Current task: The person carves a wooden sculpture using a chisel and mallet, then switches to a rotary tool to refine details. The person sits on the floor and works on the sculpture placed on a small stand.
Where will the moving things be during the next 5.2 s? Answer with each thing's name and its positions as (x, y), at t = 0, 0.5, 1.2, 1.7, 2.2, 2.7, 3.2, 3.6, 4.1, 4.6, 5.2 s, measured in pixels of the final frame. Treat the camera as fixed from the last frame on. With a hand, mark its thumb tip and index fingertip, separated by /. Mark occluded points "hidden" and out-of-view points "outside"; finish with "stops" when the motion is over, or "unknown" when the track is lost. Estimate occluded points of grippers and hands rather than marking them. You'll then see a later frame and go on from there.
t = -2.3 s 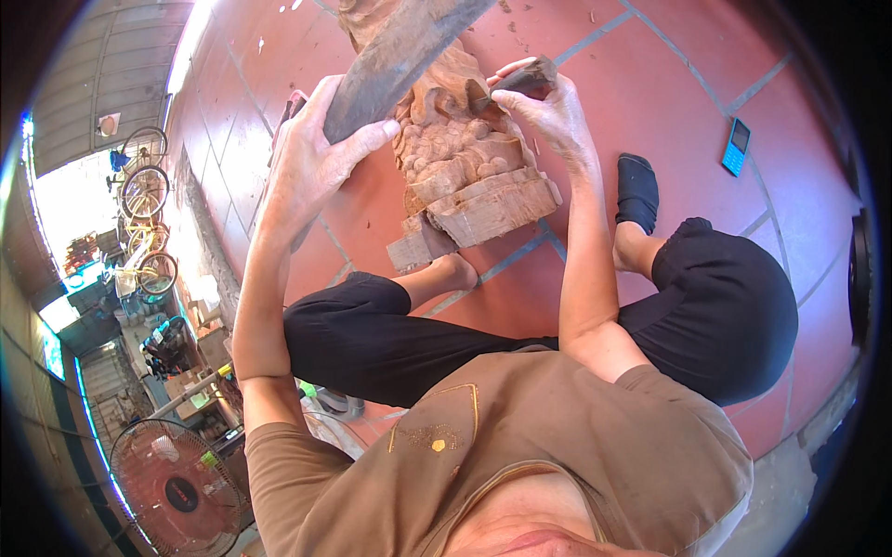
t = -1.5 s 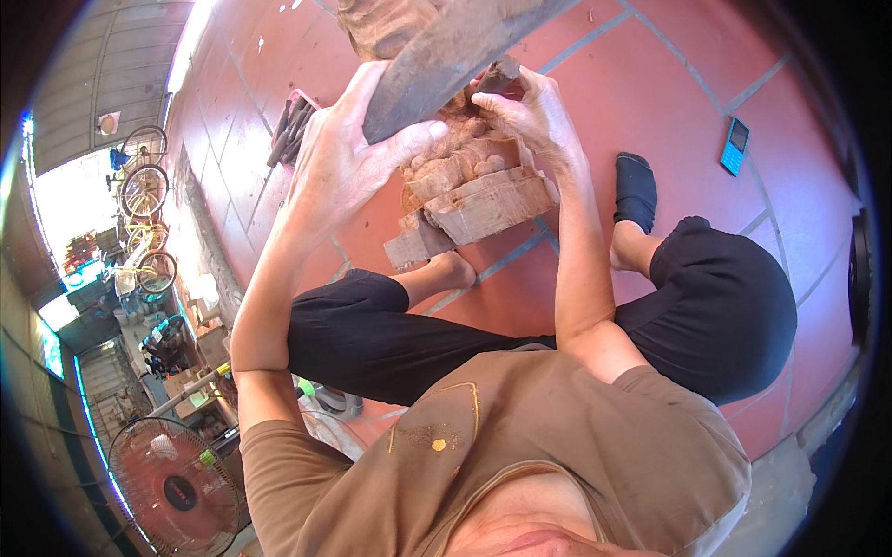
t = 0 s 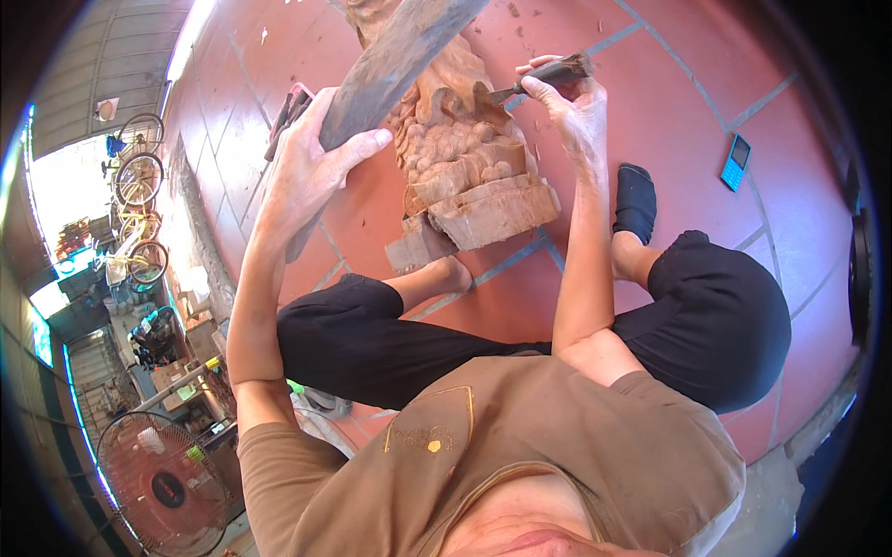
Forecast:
long wooden mallet: (365, 95) (382, 99) (426, 97) (369, 91) (355, 98) (416, 109) (436, 124) (506, 121) outside (637, 55) (605, 25)
dark-handled chisel: (537, 79) (517, 87) (500, 87) (559, 60) (453, 90) (430, 105) (405, 122) (339, 90) (334, 113) (390, 90) (425, 89)
left hand: (384, 133)/(366, 107) (400, 142)/(377, 109) (447, 152)/(405, 103) (389, 124)/(380, 114) (370, 103)/(379, 103) (427, 144)/(407, 105) (403, 102)/(412, 79) (293, 72)/(313, 62) (311, 72)/(320, 65) (385, 56)/(375, 55) (456, 80)/(436, 78)
right hand: (524, 80)/(532, 65) (503, 91)/(506, 79) (480, 97)/(488, 82) (545, 63)/(548, 48) (443, 86)/(448, 62) (437, 78)/(428, 72) (413, 102)/(409, 85) (468, 56)/(476, 49) outside (617, 71)/(615, 39) (595, 52)/outside

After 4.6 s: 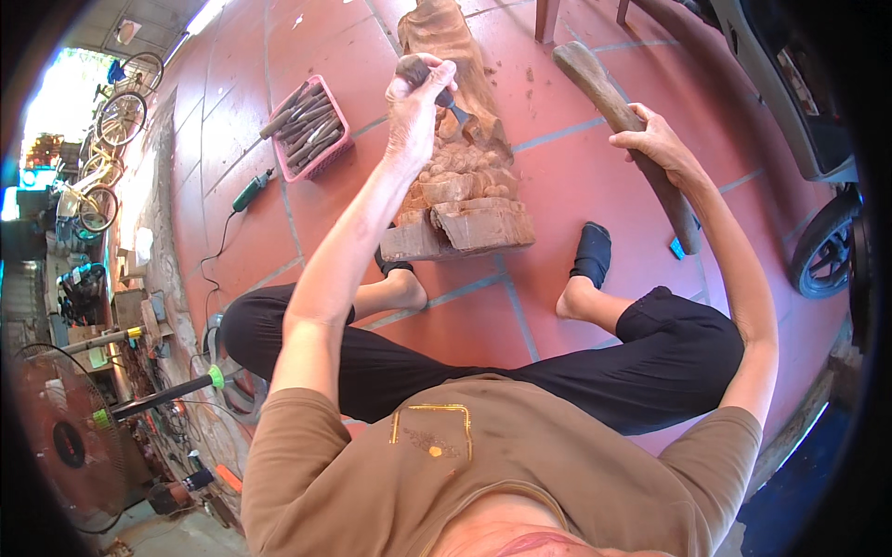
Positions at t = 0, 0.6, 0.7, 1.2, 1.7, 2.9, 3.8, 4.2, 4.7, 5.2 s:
long wooden mallet: (630, 130) (618, 100) (605, 92) (552, 95) (549, 107) (568, 88) (535, 107) (572, 80) (568, 89) (559, 89)
dark-handled chisel: (440, 96) (462, 107) (461, 106) (466, 101) (464, 109) (442, 114) (458, 115) (414, 114) (401, 122) (423, 120)
left hand: (449, 68)/(442, 64) (489, 109)/(475, 102) (490, 108)/(472, 100) (493, 103)/(478, 90) (496, 103)/(475, 90) (466, 112)/(437, 102) (488, 119)/(460, 116) (439, 105)/(430, 108) (418, 106)/(406, 110) (447, 116)/(422, 110)
right hand: (613, 137)/(616, 115) (605, 117)/(604, 73) (592, 114)/(592, 63) (555, 124)/(542, 71) (548, 125)/(550, 85) (567, 116)/(568, 71) (537, 125)/(534, 86) (564, 103)/(571, 68) (564, 114)/(566, 77) (553, 116)/(555, 78)

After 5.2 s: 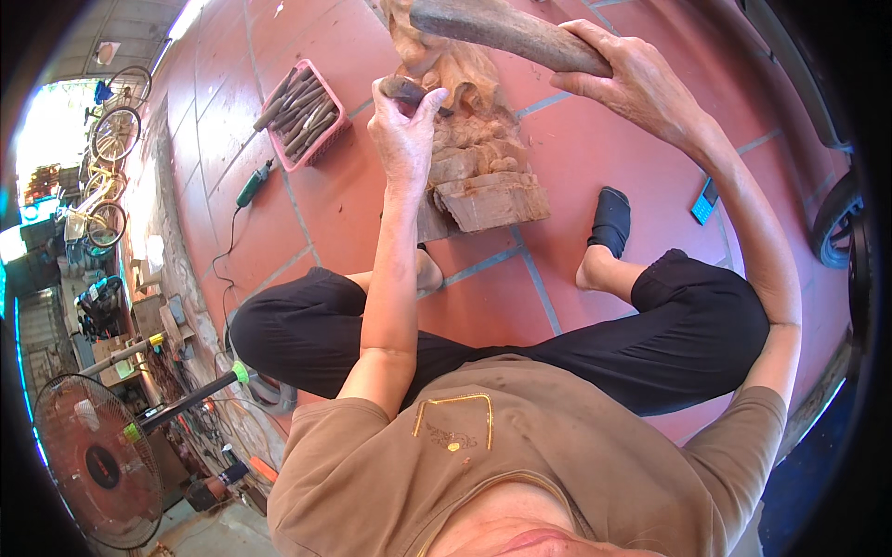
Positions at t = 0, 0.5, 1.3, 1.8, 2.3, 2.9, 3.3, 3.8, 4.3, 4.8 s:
long wooden mallet: (560, 50) (518, 71) (542, 39) (543, 50) (537, 50) (516, 84) (503, 88) (547, 52) (530, 54) (506, 62)
dark-handled chisel: (414, 96) (426, 99) (416, 98) (378, 112) (416, 111) (424, 118) (424, 121) (383, 109) (414, 108) (420, 106)
left hand: (439, 89)/(412, 86) (456, 93)/(429, 90) (446, 89)/(429, 91) (385, 95)/(382, 98) (443, 105)/(431, 102) (453, 106)/(433, 100) (454, 103)/(436, 102) (392, 94)/(393, 95) (443, 102)/(429, 98) (452, 100)/(432, 99)
right hand: (556, 81)/(555, 38) (524, 97)/(514, 46) (540, 70)/(541, 22) (548, 80)/(542, 29) (538, 84)/(529, 28) (532, 109)/(516, 51) (519, 110)/(502, 52) (552, 78)/(547, 30) (530, 92)/(518, 27) (507, 101)/(493, 35)

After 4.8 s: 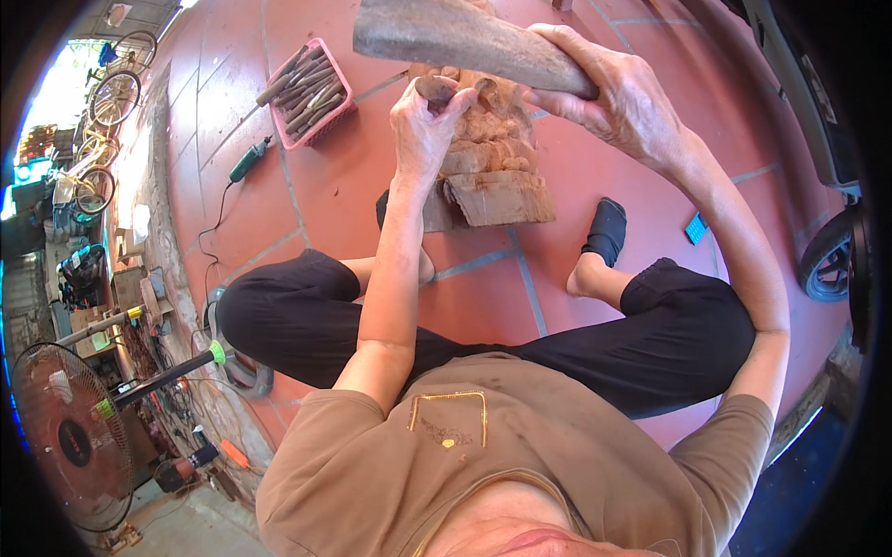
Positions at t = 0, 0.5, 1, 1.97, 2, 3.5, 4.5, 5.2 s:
long wooden mallet: (541, 64) (595, 61) (597, 73) (564, 96) (566, 94) (585, 74) (606, 70) (601, 79)
dark-handled chisel: (439, 96) (407, 97) (447, 105) (465, 116) (464, 111) (465, 98) (476, 92) (477, 98)
left hand: (473, 94)/(452, 90) (413, 79)/(414, 83) (475, 102)/(460, 103) (493, 116)/(476, 110) (492, 116)/(475, 111) (489, 100)/(471, 98) (497, 92)/(490, 92) (500, 112)/(489, 105)
right hand: (536, 102)/(531, 36) (594, 89)/(597, 49) (594, 101)/(602, 63) (568, 124)/(564, 63) (567, 126)/(563, 69) (580, 106)/(576, 51) (607, 99)/(605, 58) (592, 110)/(593, 59)

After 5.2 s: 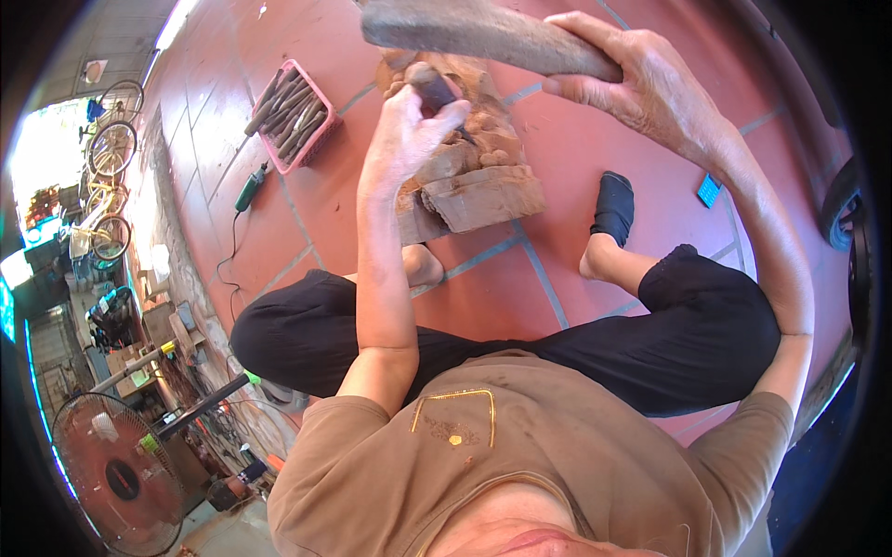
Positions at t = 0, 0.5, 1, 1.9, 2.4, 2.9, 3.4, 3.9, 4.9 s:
long wooden mallet: (555, 52) (535, 53) (542, 67) (569, 51) (572, 42) (558, 73) (581, 72) (591, 54) (586, 59)
dark-handled chisel: (439, 97) (443, 99) (441, 102) (425, 119) (446, 124) (444, 123) (429, 121) (439, 117) (454, 137)
left hand: (465, 107)/(453, 101) (469, 108)/(454, 101) (465, 107)/(454, 104) (445, 132)/(447, 116) (463, 146)/(468, 133) (466, 137)/(463, 131) (453, 138)/(455, 123) (464, 131)/(455, 116) (473, 158)/(467, 142)
right hand: (549, 90)/(544, 30) (531, 87)/(530, 40) (545, 101)/(539, 49) (570, 86)/(575, 37) (562, 86)/(552, 21) (568, 127)/(540, 38) (589, 107)/(574, 47) (593, 93)/(586, 36) (587, 105)/(578, 35)

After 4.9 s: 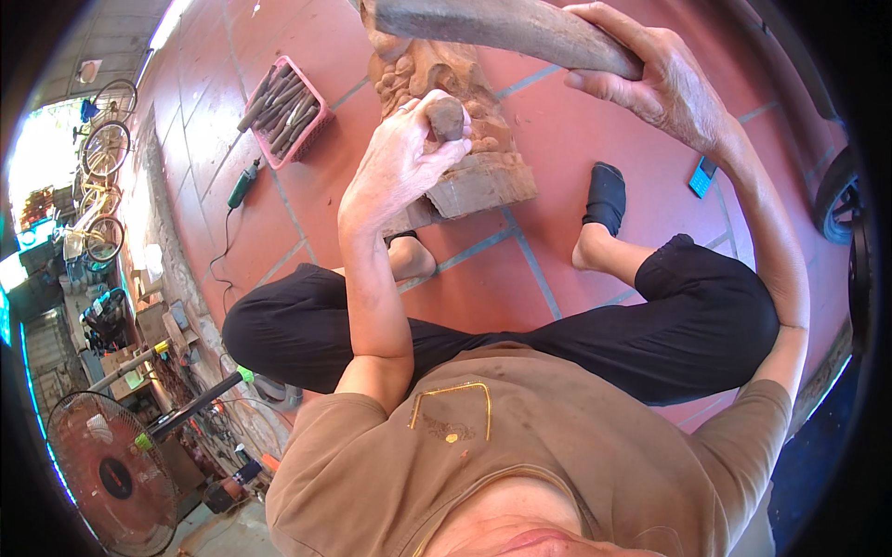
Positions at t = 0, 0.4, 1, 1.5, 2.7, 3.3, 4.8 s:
long wooden mallet: (574, 43) (570, 67) (556, 98) (592, 37) (558, 60) (563, 75) (581, 28)
dark-handled chisel: (446, 123) (447, 115) (424, 101) (405, 89) (428, 118) (452, 100) (419, 125)
left hand: (464, 144)/(458, 128) (468, 135)/(462, 124) (470, 137)/(464, 122) (425, 91)/(416, 82) (465, 118)/(436, 113) (483, 108)/(455, 101) (450, 116)/(439, 124)
right hand: (576, 86)/(566, 21) (578, 110)/(560, 37) (567, 129)/(554, 73) (582, 70)/(577, 29) (557, 99)/(546, 45) (560, 109)/(557, 73) (565, 72)/(556, 18)

